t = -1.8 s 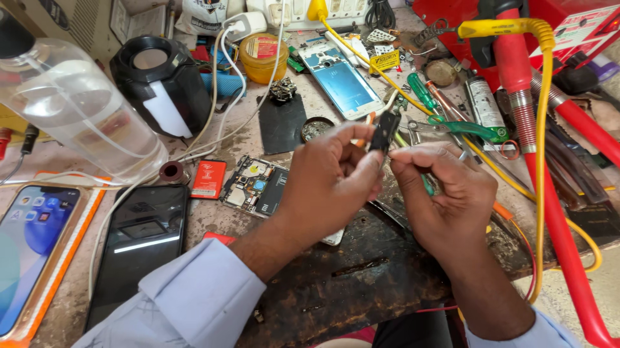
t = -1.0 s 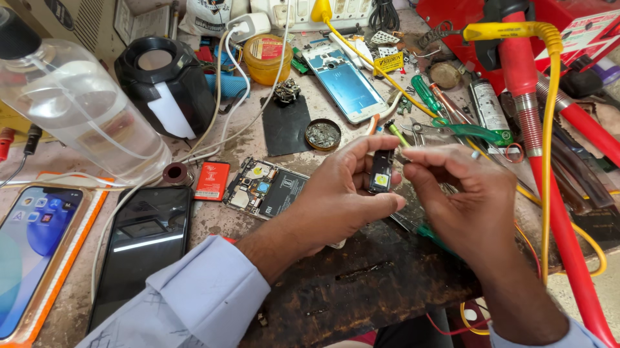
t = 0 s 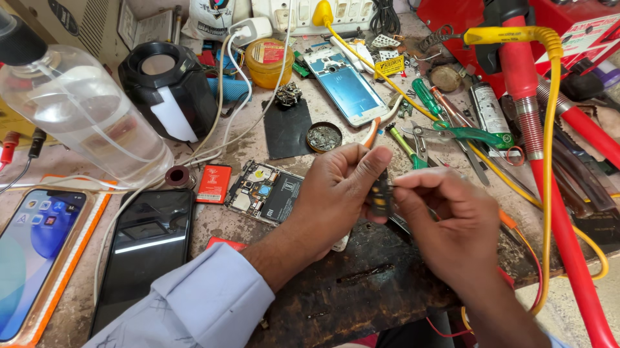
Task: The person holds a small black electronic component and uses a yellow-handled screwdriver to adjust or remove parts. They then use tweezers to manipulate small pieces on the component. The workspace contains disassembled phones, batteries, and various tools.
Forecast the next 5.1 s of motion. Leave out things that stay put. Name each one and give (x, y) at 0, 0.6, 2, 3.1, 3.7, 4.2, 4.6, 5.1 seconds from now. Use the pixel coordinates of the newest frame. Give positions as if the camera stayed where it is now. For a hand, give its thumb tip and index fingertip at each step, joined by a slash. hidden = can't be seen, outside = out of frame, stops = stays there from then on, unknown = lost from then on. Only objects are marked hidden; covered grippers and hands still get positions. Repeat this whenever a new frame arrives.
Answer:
small black speaker module: (380, 193) (365, 183) (394, 173) (399, 175) (397, 174) (398, 177) (397, 165) (401, 168)
left hand: (382, 151)/(387, 175) (362, 153)/(376, 136) (401, 202)/(406, 148) (403, 203)/(415, 144) (399, 203)/(411, 142) (401, 209)/(415, 144) (403, 198)/(414, 130) (402, 201)/(416, 134)
right hand: (401, 193)/(401, 182) (398, 214)/(390, 207) (416, 182)/(417, 168) (422, 183)/(425, 169) (419, 181)/(421, 171) (412, 186)/(413, 178) (432, 171)/(436, 155) (423, 176)/(425, 168)

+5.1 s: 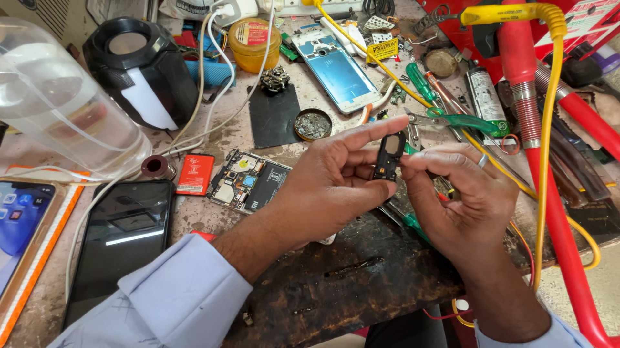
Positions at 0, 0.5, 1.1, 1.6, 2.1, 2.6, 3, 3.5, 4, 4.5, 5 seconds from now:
small black speaker module: (389, 158) (389, 159) (388, 155) (392, 163) (391, 160) (390, 161) (393, 160) (388, 157) (380, 146) (374, 139) (371, 138)
small metal blade: hidden hidden hidden hidden hidden hidden hidden hidden (430, 152) (428, 135) (387, 140)
left hand: (390, 193)/(405, 122) (391, 193)/(409, 123) (390, 188)/(407, 119) (388, 187)/(409, 128) (388, 186)/(408, 124) (380, 188)/(407, 127) (385, 186)/(411, 125) (382, 183)/(404, 120) (375, 174)/(389, 105) (369, 162)/(375, 102) (369, 160)/(371, 111)
right hand: (412, 167)/(414, 158) (408, 169)/(410, 161) (412, 173)/(416, 164) (407, 173)/(408, 161) (409, 174)/(412, 160) (398, 181)/(397, 171) (415, 177)/(418, 164) (410, 176)/(415, 161) (445, 163)/(443, 148) (447, 150)/(436, 122) (392, 151)/(394, 133)

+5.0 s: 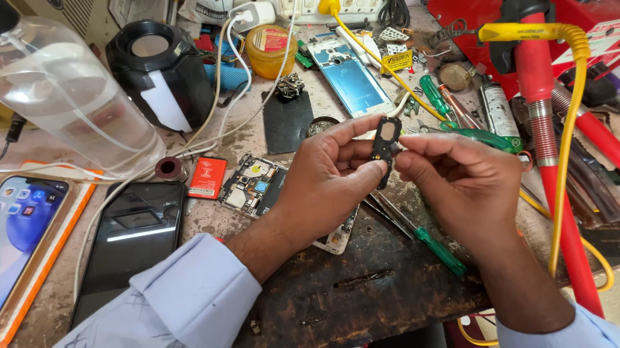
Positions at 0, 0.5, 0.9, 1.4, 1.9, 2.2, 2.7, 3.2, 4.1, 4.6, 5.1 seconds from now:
small black speaker module: (386, 145) (390, 147) (395, 152) (385, 146) (395, 150) (399, 153) (389, 152) (348, 131) (326, 125) (334, 130) (315, 116)
small metal blade: (401, 148) (403, 149) (405, 149) (408, 150) hidden hidden hidden hidden (390, 186) stops
green-handled cutters: (436, 133) (436, 133) (436, 133) (436, 133) (436, 133) (436, 133) (436, 133) (436, 133) (438, 140) (427, 150) (430, 147)
orange and white toothbrush: (384, 126) (384, 126) (384, 126) (384, 126) (384, 126) (384, 126) (384, 126) (384, 126) (384, 126) (384, 126) (368, 132)
left hand: (382, 167)/(386, 119) (385, 171)/(390, 122) (382, 177)/(396, 130) (376, 166)/(384, 113) (384, 178)/(397, 114) (392, 180)/(405, 119) (388, 175)/(394, 128) (356, 150)/(353, 96) (332, 136)/(342, 94) (339, 142)/(355, 118) (325, 129)/(335, 94)
right hand: (406, 159)/(408, 141) (411, 161)/(408, 145) (411, 167)/(407, 156) (417, 160)/(424, 140) (414, 165)/(415, 159) (407, 170)/(413, 173) (399, 163)/(404, 166) (403, 168)/(398, 150) (463, 145)/(460, 125) (412, 117)/(403, 88) (419, 122)/(417, 105)

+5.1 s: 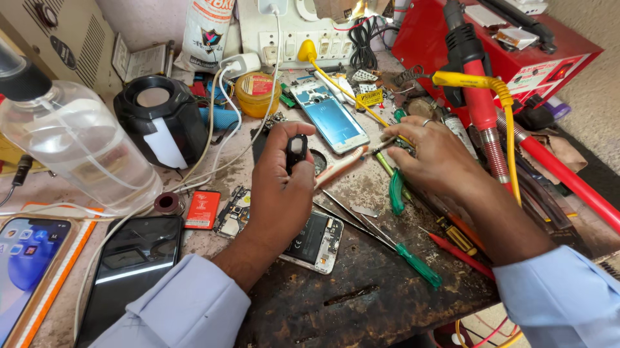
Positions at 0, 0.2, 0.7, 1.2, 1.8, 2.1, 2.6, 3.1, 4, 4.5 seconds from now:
small black speaker module: (296, 152) (300, 156) (302, 155) (286, 151) (263, 142) (269, 141) (269, 137) (262, 132) (317, 187) (367, 244)
white phone frame with blue panel: (328, 115) (328, 115) (328, 115) (328, 115) (321, 107) (359, 89) (356, 117) (342, 123) stops
green-handled cutters: (399, 174) (399, 174) (409, 159) (383, 177) (374, 174) (374, 174) (374, 174) (373, 174) (433, 172) (413, 168)
left hand: (305, 163)/(313, 133) (310, 164)/(322, 141) (314, 165)/(317, 131) (299, 161)/(301, 129) (282, 147)/(269, 113) (285, 148)/(275, 113) (286, 140)/(270, 109) (278, 137)/(260, 106) (329, 190)/(329, 157) (369, 274)/(382, 211)
right hand: (389, 153)/(387, 138) (388, 184)/(386, 165) (448, 177)/(445, 145) (447, 147)/(439, 108) (327, 142)/(347, 108) (378, 95)/(374, 98) (374, 142)/(386, 107) (357, 222)/(351, 197) (356, 182)/(362, 180) (444, 221)/(448, 208)

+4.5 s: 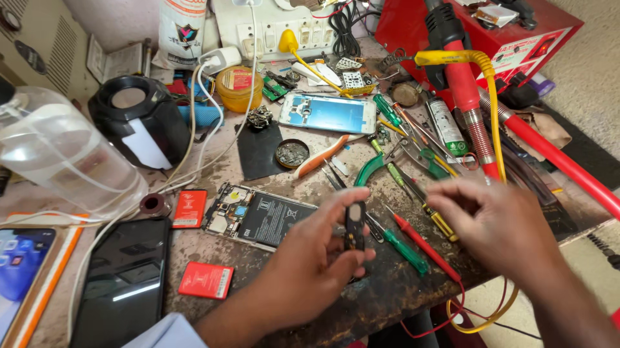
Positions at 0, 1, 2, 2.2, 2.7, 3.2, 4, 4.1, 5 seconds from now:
small black speaker module: (355, 230) (314, 205) (366, 274) stops
green-handled screwdriver: (389, 236) (389, 236) (389, 236) (384, 221) stops
red multimeter probe: (423, 245) (423, 245) (423, 245) (411, 211) (423, 216) stops
yellow-handled screwdriver: (440, 221) (440, 221) (440, 221) (425, 207) (433, 208) stops
left hand: (356, 258)/(365, 197) (327, 217)/(324, 173) (368, 301)/(367, 227) (372, 307)/(368, 235) (299, 232)/(318, 228) (297, 238)/(320, 239) (382, 310)/(369, 245) (381, 309)/(368, 241) (373, 308)/(360, 242)
right hand: (428, 203)/(432, 191) (336, 168)/(343, 162) (381, 275)/(380, 266) (395, 246)/(393, 236) (394, 238)/(396, 231) (395, 239)/(398, 232) (396, 272)/(389, 262) (392, 271)/(388, 260) (383, 273)/(379, 266)

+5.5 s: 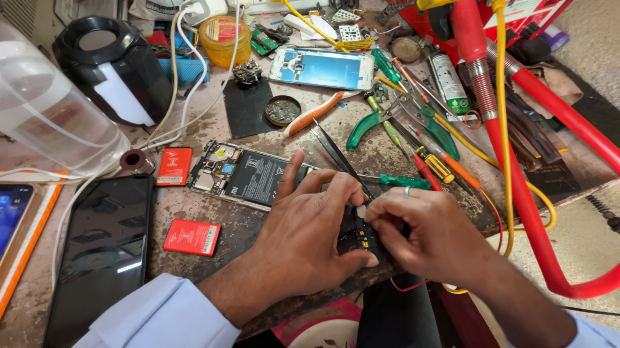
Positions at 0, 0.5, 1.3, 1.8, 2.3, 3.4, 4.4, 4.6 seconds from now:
left hand: (368, 265)/(356, 198) (354, 253)/(343, 185) (344, 246)/(330, 171) (342, 246)/(328, 169) (339, 202)/(338, 198) (334, 199)/(325, 196) (351, 244)/(330, 196) (352, 247)/(333, 188)
right hand: (378, 228)/(373, 221) (413, 215)/(400, 207) (359, 208)/(352, 198) (357, 203)/(351, 197) (366, 198)/(364, 178) (355, 200)/(353, 184) (379, 191)/(372, 182) (375, 200)/(370, 191)

